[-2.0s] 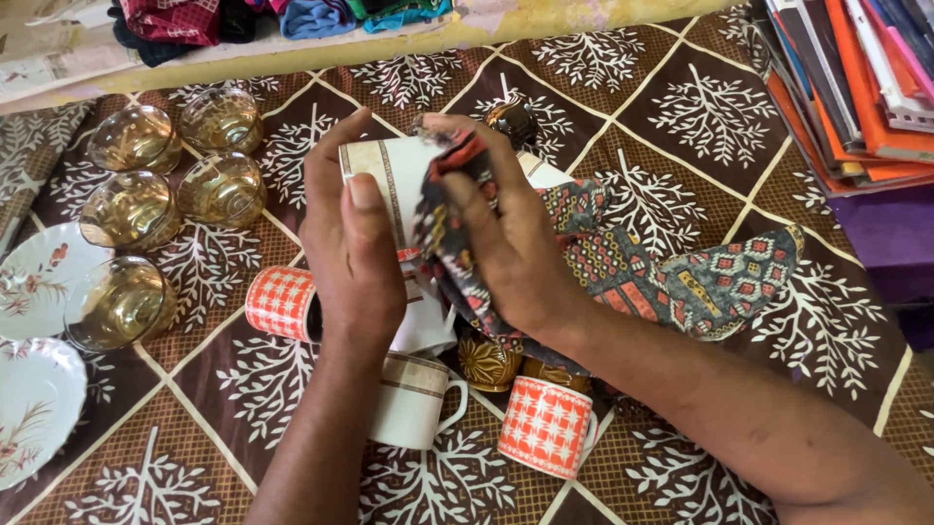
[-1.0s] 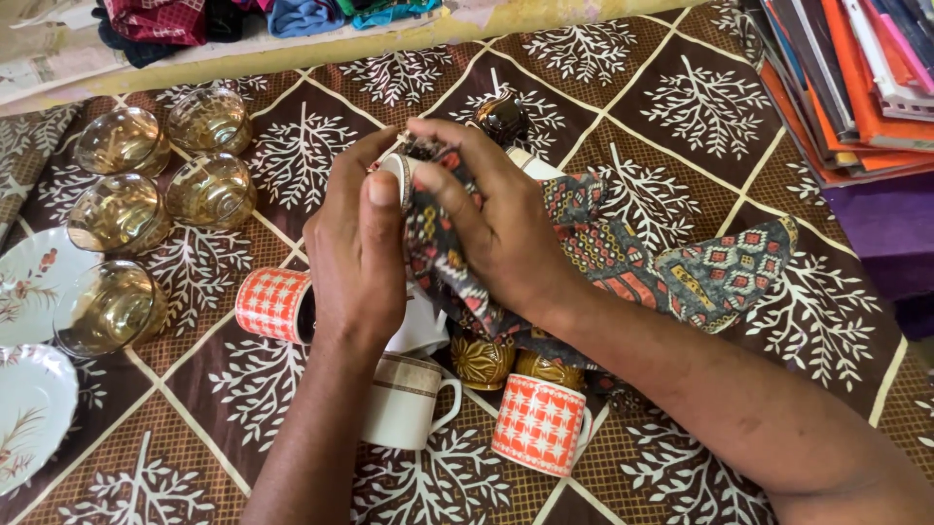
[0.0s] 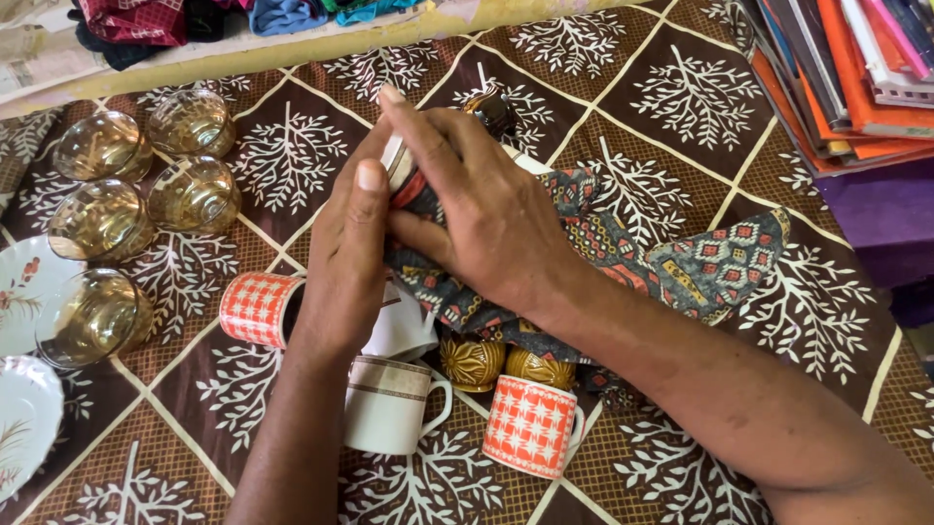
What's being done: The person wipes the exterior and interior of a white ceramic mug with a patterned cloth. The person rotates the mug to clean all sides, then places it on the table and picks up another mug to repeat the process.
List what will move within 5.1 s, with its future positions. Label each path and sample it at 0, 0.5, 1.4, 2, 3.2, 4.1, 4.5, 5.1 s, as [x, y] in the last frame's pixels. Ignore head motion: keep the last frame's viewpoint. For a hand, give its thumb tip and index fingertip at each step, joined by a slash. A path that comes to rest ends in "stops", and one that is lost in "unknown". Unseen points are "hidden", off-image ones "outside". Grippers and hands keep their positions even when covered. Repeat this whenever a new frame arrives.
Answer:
white mug with gold band: [395, 157] [406, 175] [371, 152] [352, 158] [165, 161] [266, 99] stops
dark patterned cloth: [587, 251] [580, 269] [536, 285] [512, 279] [507, 248] [515, 257] stops
left hand: [366, 170]/[387, 120] [434, 197]/[405, 121] [420, 195]/[298, 95] [411, 192]/[295, 97] [212, 178]/[95, 131] [292, 112]/[228, 64] [292, 103]/[237, 66] [285, 119]/[258, 96]
right hand: [377, 225]/[389, 90] [441, 150]/[418, 96] [463, 118]/[425, 132] [462, 141]/[421, 155] [476, 101]/[433, 114] [455, 127]/[413, 143] [453, 124]/[414, 142] [446, 133]/[411, 145]

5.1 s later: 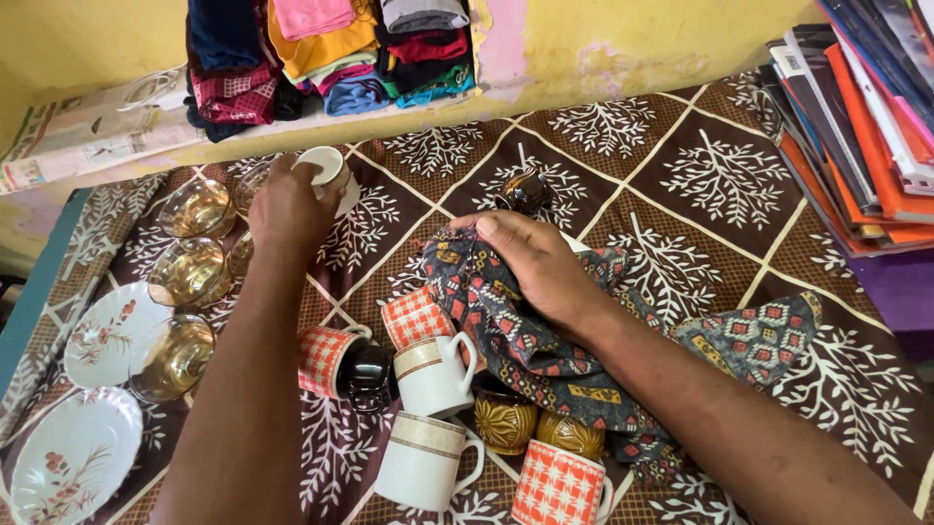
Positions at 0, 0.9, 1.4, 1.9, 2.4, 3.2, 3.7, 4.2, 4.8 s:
white mug with gold band: [432, 376] [432, 376] [432, 376] [432, 376] [432, 376] [432, 376] [432, 376] [442, 380] [418, 308]
dark patterned cloth: [549, 338] [547, 338] [547, 340] [549, 345] [549, 343] [565, 359] [568, 358] [582, 359] [593, 364]
left hand: [339, 193]/[317, 172] [356, 181]/[311, 145] [351, 178]/[318, 137] [356, 180]/[324, 131] [354, 189]/[327, 145] [373, 206]/[355, 150] [443, 362]/[452, 327] [451, 359]/[453, 346] [397, 273]/[405, 256]
right hand: [485, 224]/[451, 230] [487, 219]/[463, 208] [481, 233]/[458, 223] [480, 233]/[458, 225] [480, 233]/[459, 225] [454, 313]/[449, 260] [480, 252]/[475, 244] [481, 255]/[476, 254] [457, 276]/[437, 253]

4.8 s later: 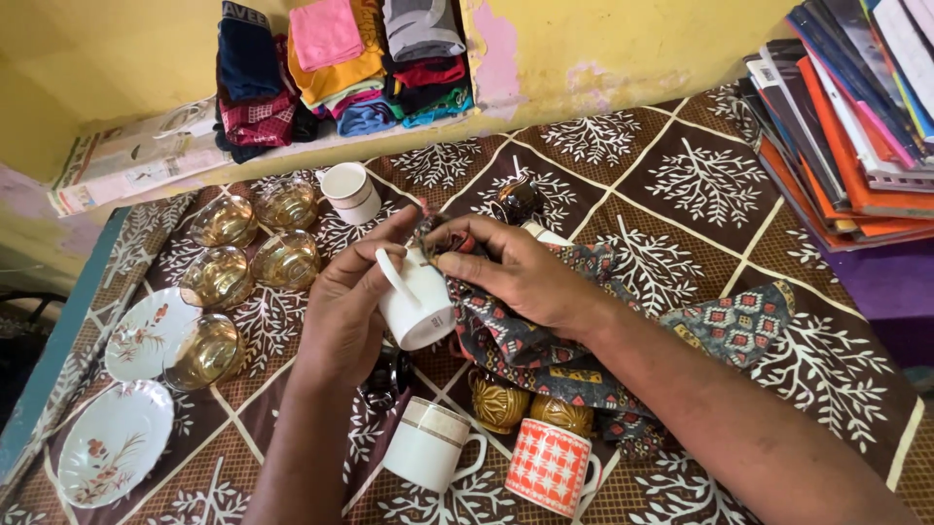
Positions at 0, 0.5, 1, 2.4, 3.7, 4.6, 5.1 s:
white mug with gold band: [413, 299] [418, 266] [410, 288] [403, 306] [400, 312] [396, 298] [402, 315]
dark patterned cloth: [569, 343] [566, 343] [547, 345] [573, 320] [587, 318] stops
left hand: [392, 264]/[399, 249] [365, 258]/[404, 228] [368, 264]/[416, 245] [375, 274]/[410, 268] [377, 274]/[421, 279] [398, 331]/[373, 219] [368, 263]/[413, 264]
right hand: [444, 264]/[428, 246] [437, 266]/[440, 258] [464, 221]/[448, 208] [445, 297]/[418, 271] [417, 385]/[406, 320] [422, 350]/[420, 325] [426, 344]/[413, 333]

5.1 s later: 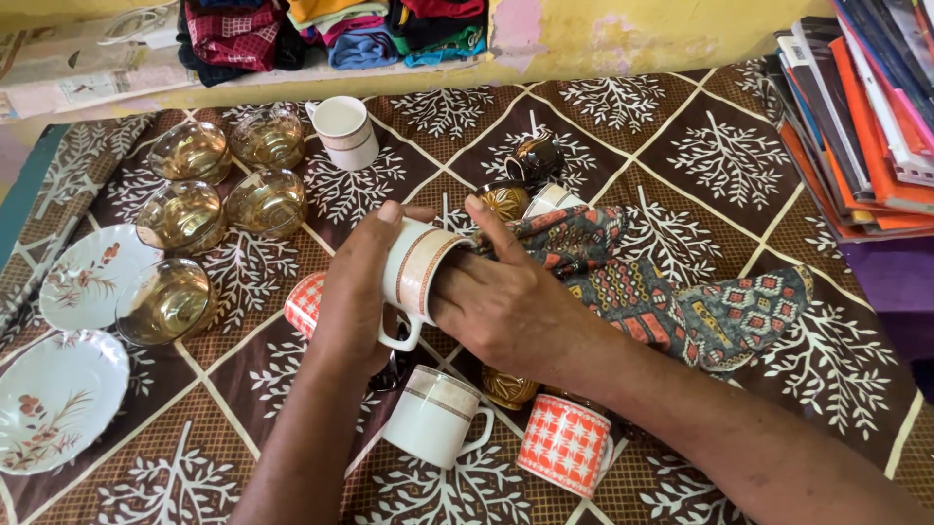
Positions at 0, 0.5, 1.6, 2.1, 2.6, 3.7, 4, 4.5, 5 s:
left hand: [387, 210]/[430, 216] [382, 253]/[391, 194] [376, 242]/[396, 199] [368, 228]/[398, 213] [346, 211]/[417, 198] [370, 214]/[428, 225] [361, 246]/[398, 216] [371, 207]/[429, 219] [357, 261]/[391, 212]
right hand: [445, 305]/[431, 291] [441, 323]/[413, 295] [438, 323]/[424, 286] [430, 335]/[414, 301] [441, 326]/[423, 281] [433, 335]/[441, 310] [438, 316]/[402, 286] [436, 318]/[441, 306] [433, 334]/[403, 297]

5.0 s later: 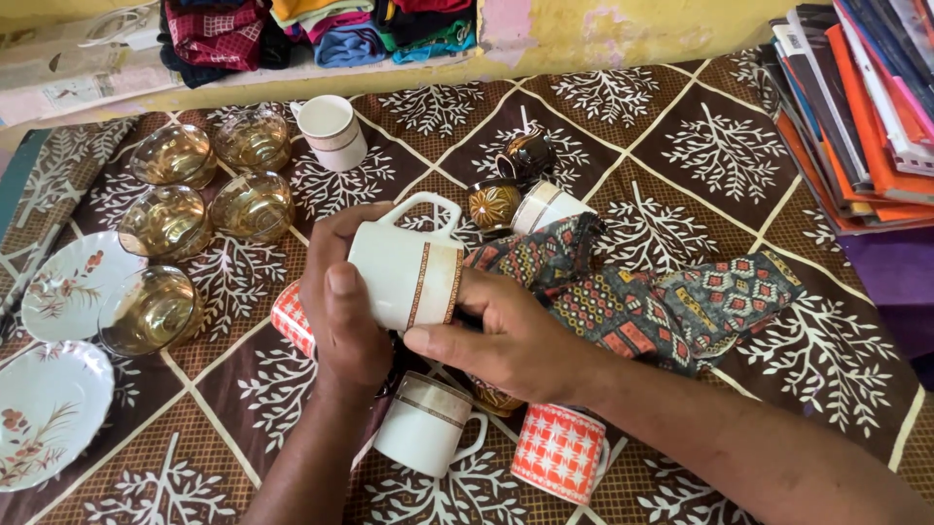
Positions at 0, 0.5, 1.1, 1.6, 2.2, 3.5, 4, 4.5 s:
white mug with gold band: [406, 279] [405, 273] [407, 270] [409, 279] [403, 267] [404, 251] [402, 276] [398, 271]
left hand: [338, 267]/[377, 214] [340, 220]/[404, 220] [337, 248]/[388, 201] [351, 228]/[399, 221] [340, 216]/[401, 215] [345, 228]/[386, 203] [339, 244]/[379, 218] [330, 215]/[388, 214]
right hand: [421, 341]/[389, 302] [433, 328]/[414, 300] [436, 335]/[404, 297] [446, 342]/[407, 321] [396, 362]/[415, 286] [421, 314]/[409, 279] [419, 319]/[387, 285] [417, 333]/[407, 299]

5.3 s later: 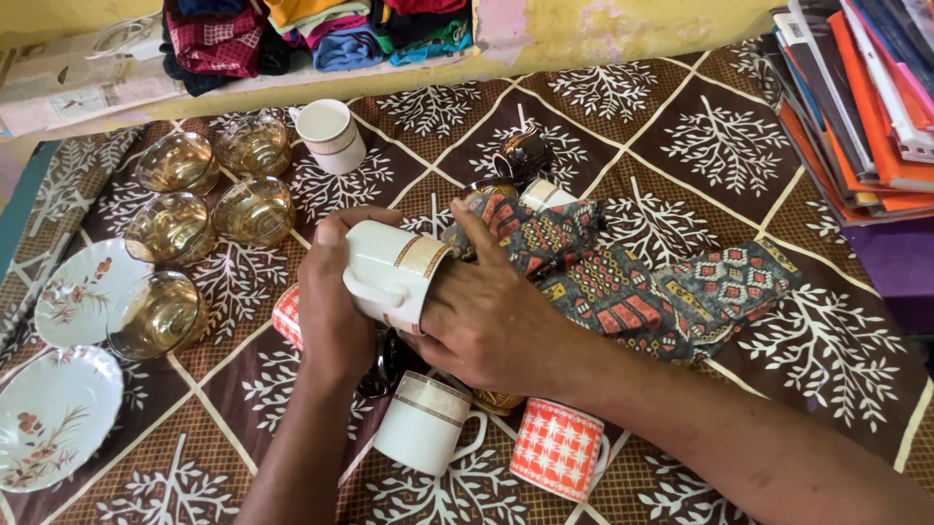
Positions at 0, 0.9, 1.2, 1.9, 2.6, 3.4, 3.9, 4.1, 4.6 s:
white mug with gold band: [394, 276] [381, 276] [377, 274] [390, 275] [418, 300] [400, 292] [417, 245] [428, 248] [430, 245]
dark patterned cloth: [610, 286] [609, 286] [609, 284] [630, 285] [597, 286] [590, 289] [597, 287] [602, 286] [611, 284]
left hand: [326, 225]/[390, 219] [294, 234]/[373, 218] [295, 225]/[369, 219] [307, 224]/[379, 220] [357, 244]/[378, 177] [348, 227]/[345, 185] [431, 256]/[375, 171] [439, 273]/[379, 170] [453, 289]/[380, 175]
right hand: [413, 337]/[398, 298] [450, 345]/[415, 313] [443, 333]/[399, 301] [488, 234]/[471, 197] [453, 256]/[414, 228] [424, 294]/[427, 204] [469, 226]/[460, 172] [487, 197]/[466, 176] [459, 238]/[455, 210]

